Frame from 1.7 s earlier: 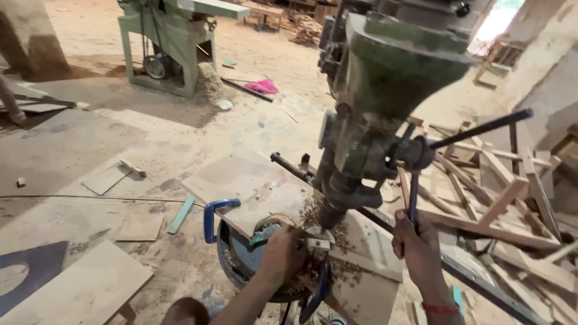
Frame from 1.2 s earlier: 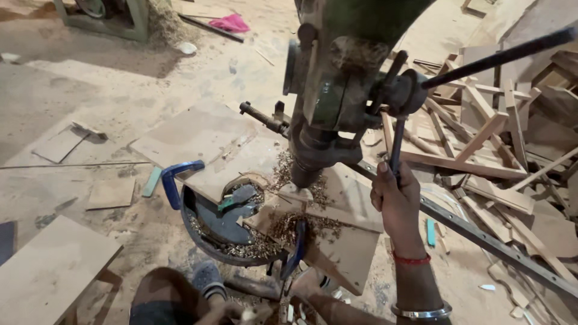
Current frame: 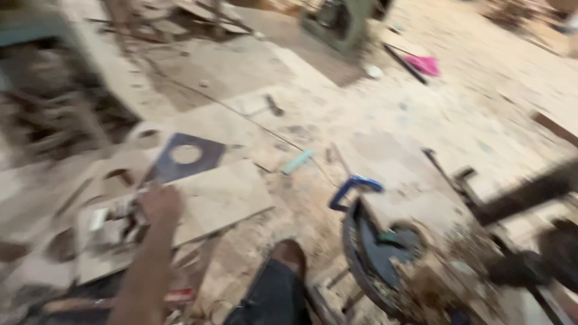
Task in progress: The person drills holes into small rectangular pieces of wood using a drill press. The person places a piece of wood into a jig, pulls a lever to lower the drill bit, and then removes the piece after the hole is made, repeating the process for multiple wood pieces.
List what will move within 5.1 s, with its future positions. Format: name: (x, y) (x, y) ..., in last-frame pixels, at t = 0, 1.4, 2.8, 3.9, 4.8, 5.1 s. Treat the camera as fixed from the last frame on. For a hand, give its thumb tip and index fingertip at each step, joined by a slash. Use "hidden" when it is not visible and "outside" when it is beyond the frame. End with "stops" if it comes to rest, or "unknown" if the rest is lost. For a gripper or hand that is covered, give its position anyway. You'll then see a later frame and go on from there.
small wooden block: hidden (420, 237) (463, 280) (456, 274) (455, 276) (460, 277)
left hand: (175, 194)/(168, 192) (416, 227)/(415, 222) (454, 278)/(450, 263) (435, 261)/(443, 248) (445, 268)/(442, 254) (442, 268)/(447, 253)
right hand: (576, 301)/(574, 295) outside outside outside outside outside

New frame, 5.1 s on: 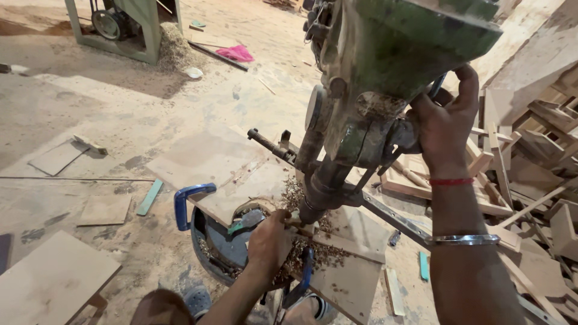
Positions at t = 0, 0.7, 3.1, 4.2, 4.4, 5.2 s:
small wooden block: hidden hidden (122, 286) (302, 231) (304, 228) (295, 228)
left hand: (288, 229)/(287, 215) (292, 233)/(295, 224) (93, 299)/(126, 293) (288, 230)/(290, 224) (290, 229)/(289, 221) (285, 224)/(282, 215)
right hand: (412, 84)/(445, 57) (406, 181)/(388, 200) (399, 194)/(389, 206) (396, 190)/(388, 209) (410, 180)/(382, 192) (415, 84)/(402, 82)

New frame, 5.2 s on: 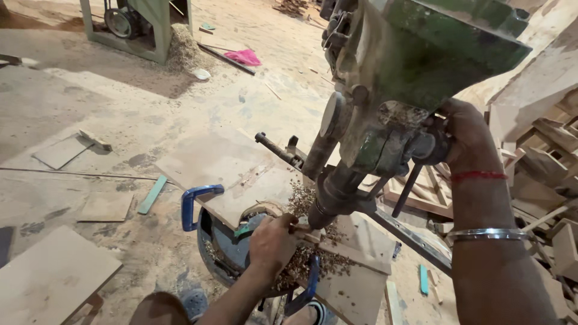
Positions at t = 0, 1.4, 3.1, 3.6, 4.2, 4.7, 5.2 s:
drill press feed lever: (433, 146) (419, 147) hidden hidden hidden (425, 152) (426, 146)
small wooden block: hidden hidden hidden hidden (148, 261) (297, 242) (277, 229)
left hand: (297, 230)/(294, 221) (294, 238)/(296, 226) outside outside (148, 272)/(149, 250) (280, 245)/(288, 234) (271, 245)/(275, 224)
right hand: (436, 98)/(424, 96) (415, 198)/(396, 211) unknown

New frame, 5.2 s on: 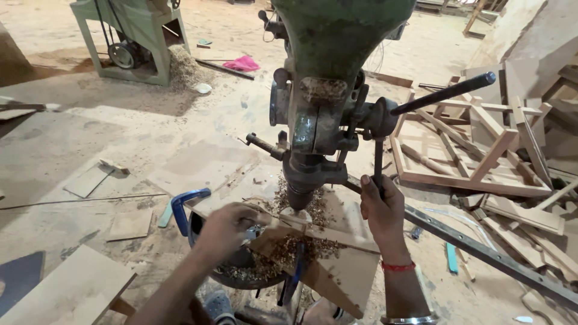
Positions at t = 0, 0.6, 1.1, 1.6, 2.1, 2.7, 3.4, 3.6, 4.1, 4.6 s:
drill press feed lever: (384, 118) (380, 118) (384, 117) (383, 117) (392, 119) (387, 119) (367, 116) (366, 112) (385, 117) (379, 125)
small wooden block: (258, 219) (291, 221) (292, 221) (289, 222) (287, 220) (287, 220) (284, 221) (281, 219) (288, 220) (292, 240)
left hand: (254, 235)/(256, 215) (276, 224)/(281, 213) (281, 226)/(274, 208) (279, 222)/(272, 208) (270, 224)/(269, 206) (273, 222)/(270, 209) (275, 224)/(269, 210) (268, 220)/(265, 208) (275, 223)/(271, 207) (284, 243)/(279, 233)
right hand: (366, 178)/(366, 191) (364, 178)/(364, 191) (374, 175)/(367, 194) (377, 168)/(358, 189) (374, 132)/(366, 127) (393, 68)/(378, 65) (371, 72)/(387, 47) (370, 72)/(387, 39) (373, 137)/(367, 137) (376, 179)/(368, 198)

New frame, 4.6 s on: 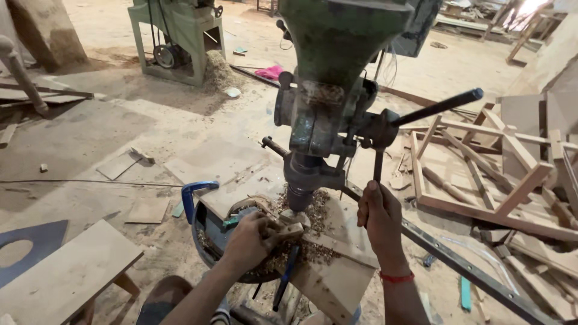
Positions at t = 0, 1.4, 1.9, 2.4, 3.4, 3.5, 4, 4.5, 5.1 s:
drill press feed lever: (385, 129) hidden hidden hidden (395, 124) (395, 123) (405, 126) (401, 122) (374, 120)
small wooden block: hidden outside outside (103, 261) (285, 216) (284, 214) (274, 212) stops
left hand: (279, 235)/(277, 225) (68, 296)/(65, 297) (25, 316)/(25, 319) (93, 271)/(107, 265) (270, 218)/(277, 211) (269, 216)/(277, 209) (264, 214)/(269, 200) (267, 218)/(273, 208) (268, 217)/(273, 210)

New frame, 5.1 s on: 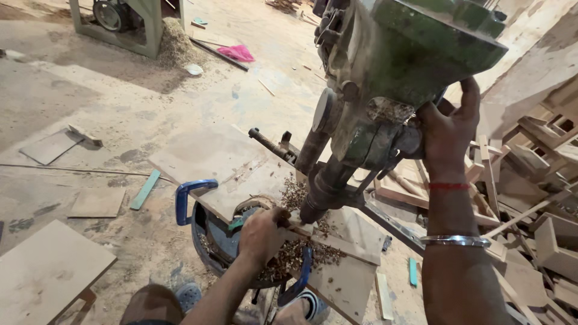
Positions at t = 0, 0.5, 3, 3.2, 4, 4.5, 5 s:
small wooden block: hidden hidden outside (100, 267) (267, 217) (300, 229) (303, 229)
left hand: (281, 227)/(285, 219) (289, 225)/(290, 218) outside (101, 274)/(113, 267) (267, 218)/(267, 215) (281, 218)/(285, 214) (284, 228)/(288, 219)
right hand: (422, 94)/(456, 67) (411, 131)/(401, 125) (380, 186)/(369, 201) (397, 197)/(385, 212) (397, 195)/(391, 211) (395, 196)/(391, 211) (409, 194)/(388, 207)

